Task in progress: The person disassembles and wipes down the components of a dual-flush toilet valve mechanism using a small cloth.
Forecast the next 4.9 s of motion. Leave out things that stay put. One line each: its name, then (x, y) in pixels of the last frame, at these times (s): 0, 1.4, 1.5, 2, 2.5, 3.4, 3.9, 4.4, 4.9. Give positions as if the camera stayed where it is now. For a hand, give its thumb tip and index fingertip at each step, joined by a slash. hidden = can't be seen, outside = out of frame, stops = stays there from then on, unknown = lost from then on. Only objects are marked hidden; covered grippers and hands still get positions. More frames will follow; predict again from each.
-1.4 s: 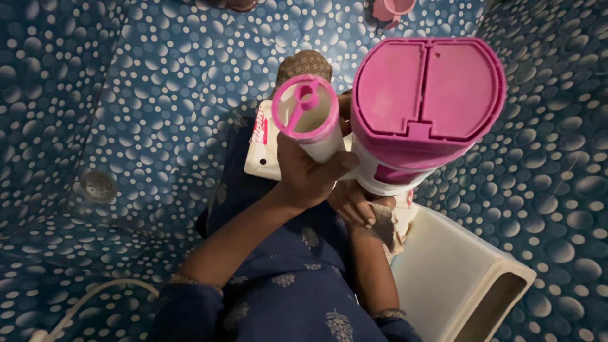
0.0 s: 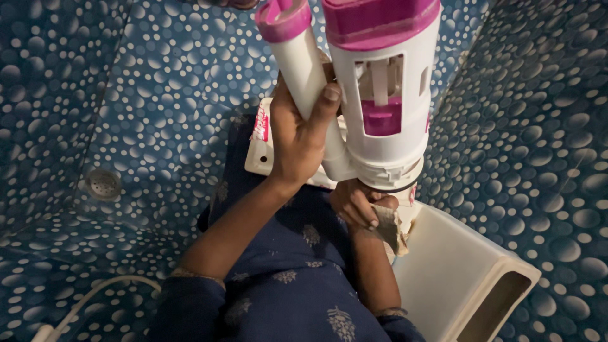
white and pink dual-flush valve: (371, 84) (329, 75) (325, 73) (322, 65) (327, 64) (339, 61) (347, 56) (353, 57) (360, 47)
small beige cloth: (390, 229) (393, 252) (391, 265) (397, 257) (398, 242) (364, 192) (369, 193) (371, 191) (361, 170)
left hand: (332, 94)/(333, 74) (274, 59)/(293, 55) (267, 52)/(296, 46) (271, 54)/(307, 44) (273, 50)/(314, 42) (327, 81)/(306, 63) (321, 45)/(310, 21) (323, 43)/(315, 29) (332, 35)/(332, 24)
right hand: (388, 208)/(386, 201) (382, 228)/(360, 143) (381, 242)/(368, 161) (389, 234)/(383, 158) (402, 221)/(385, 166) (382, 177)/(362, 150) (379, 177)/(367, 150) (381, 176)/(370, 150) (379, 174)/(376, 148)

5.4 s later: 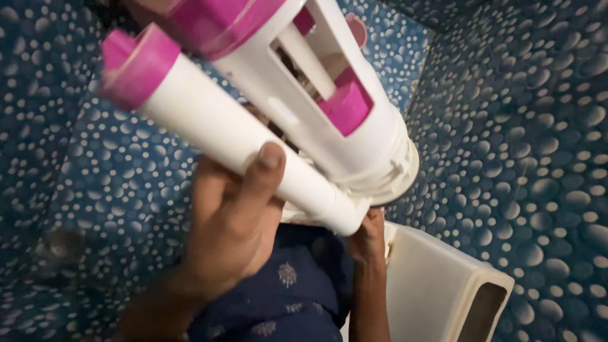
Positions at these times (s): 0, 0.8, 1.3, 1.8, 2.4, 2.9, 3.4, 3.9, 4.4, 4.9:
white and pink dual-flush valve: (299, 100) (315, 94) (318, 127) (307, 127) (298, 132) (303, 139) (306, 139) (309, 140) (317, 146) (318, 148)
small beige cloth: hidden hidden (402, 200) (385, 209) (400, 216) (372, 226) (373, 219) (365, 225) (358, 226) (376, 231)
left hand: (270, 152)/(278, 119) (270, 140)/(280, 122) (257, 118)/(271, 107) (239, 110)/(263, 100) (222, 113)/(243, 120) (231, 113)/(257, 118) (235, 114)/(251, 133) (244, 109)/(270, 105) (252, 116)/(279, 116) (258, 117)/(282, 108)
right hand: (352, 209)/(345, 191) (358, 201)/(357, 185) (409, 211)/(415, 189) (398, 213)/(397, 215) (388, 216)/(412, 202) (368, 228)/(378, 232) (369, 230)/(373, 225) (367, 228)/(372, 228) (362, 219)/(368, 221) (373, 238)/(364, 230)

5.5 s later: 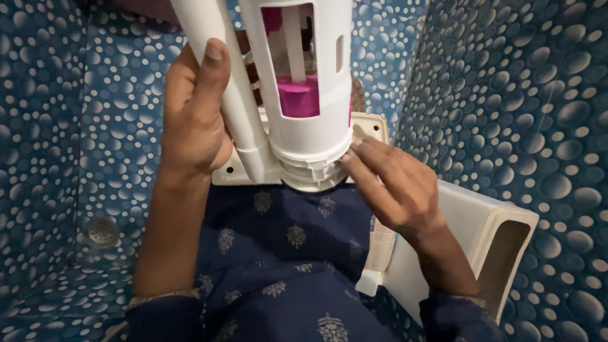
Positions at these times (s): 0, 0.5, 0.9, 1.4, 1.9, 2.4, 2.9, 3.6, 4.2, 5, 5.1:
white and pink dual-flush valve: (290, 78) (287, 77) (306, 93) (308, 99) (305, 101) (308, 107) (310, 105) (304, 106) (287, 88) (290, 59) (284, 56)
small beige cloth: (355, 144) (418, 157) (383, 140) (374, 153) (379, 173) (370, 189) (357, 196) (345, 182) (393, 128) (422, 107) (416, 107)
left hand: (213, 49)/(247, 37) (205, 45)/(237, 40) (212, 33)/(259, 43) (219, 24)/(274, 42) (216, 38)/(270, 44) (238, 42)/(283, 59) (252, 45)/(297, 54) (244, 41)/(285, 54) (228, 39)/(253, 57) (244, 48)/(247, 48) (245, 48)/(247, 43)
right hand: (355, 166)/(350, 154) (419, 164)/(453, 155) (388, 143)/(386, 123) (374, 159)/(363, 145) (379, 172)/(368, 158) (355, 189)/(379, 176) (355, 196)/(365, 186) (348, 172)/(346, 164) (403, 142)/(405, 140) (429, 119)/(450, 98) (424, 117)/(435, 99)

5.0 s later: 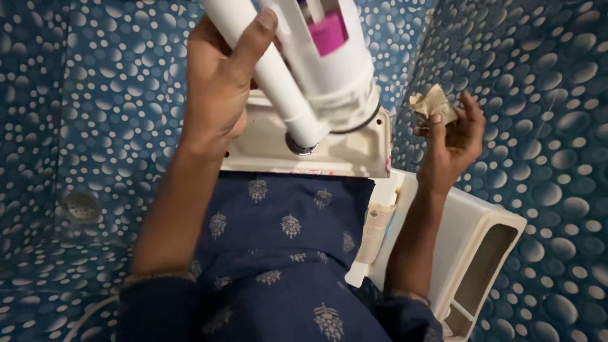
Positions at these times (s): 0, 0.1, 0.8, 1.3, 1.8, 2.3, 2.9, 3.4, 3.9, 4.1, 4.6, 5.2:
white and pink dual-flush valve: (312, 43) (305, 38) (292, 30) (294, 29) (284, 47) (287, 99) (283, 115) (280, 118) (288, 112) (292, 108) stops
small beige cloth: (433, 105) (428, 105) (402, 102) (406, 110) (409, 105) (408, 116) (378, 110) (374, 109) (375, 107) (377, 106) (369, 105) (394, 109)
left hand: (264, 25)/(266, 26) (265, 26)/(266, 21) (269, 41)/(270, 39) (271, 42)/(270, 38) (252, 44)/(251, 40) (245, 101)/(251, 90) (242, 127)/(245, 114) (241, 132)/(244, 121) (251, 128)/(251, 115) (257, 124)/(259, 115) (260, 118)/(263, 115) (270, 149)/(204, 109)
right hand: (440, 119)/(463, 99) (435, 116)/(448, 99) (395, 113)/(419, 94) (396, 117)/(434, 97) (398, 114)/(433, 87) (411, 120)/(426, 99) (377, 118)/(392, 93) (373, 113)/(387, 87) (374, 115)/(387, 92) (377, 115)/(388, 93) (367, 113)/(379, 90) (393, 118)/(409, 97)

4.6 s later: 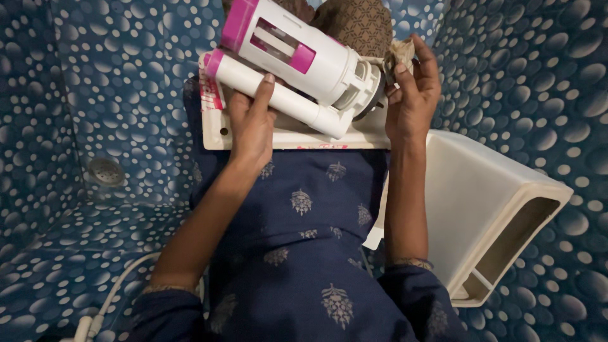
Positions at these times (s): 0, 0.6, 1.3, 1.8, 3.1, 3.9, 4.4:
small beige cloth: (401, 56) (432, 61) (388, 98) (374, 104) (381, 104) (362, 104) (368, 116)
left hand: (268, 78)/(272, 74) (275, 120)/(195, 75) (374, 109)/(362, 85) (369, 134)/(364, 96) (362, 128)/(376, 99) (352, 105)/(356, 87) (356, 118)/(343, 60)
right hand: (397, 67)/(415, 36) (430, 74)/(454, 43) (408, 100)/(382, 81) (395, 96)/(380, 92) (393, 113)/(409, 106) (378, 109)/(381, 98) (389, 100)/(388, 106)

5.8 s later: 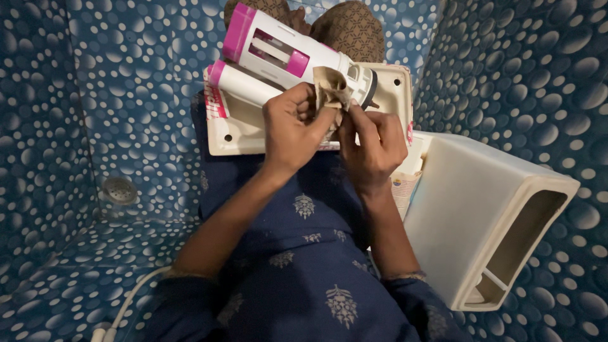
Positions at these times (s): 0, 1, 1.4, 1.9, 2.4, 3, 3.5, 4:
left hand: (333, 104)/(335, 100) (339, 104)/(341, 93) (339, 104)/(343, 94) (334, 100)/(334, 111) (339, 97)/(339, 107) (340, 99)/(335, 101) (345, 106)/(343, 99) (333, 100)/(339, 86)
right hand: (351, 111)/(352, 101) (345, 108)/(347, 98) (347, 105)/(351, 82) (339, 111)/(350, 94) (347, 112)/(350, 94) (347, 113)/(350, 101) (350, 108)/(356, 105) (345, 112)/(360, 85)

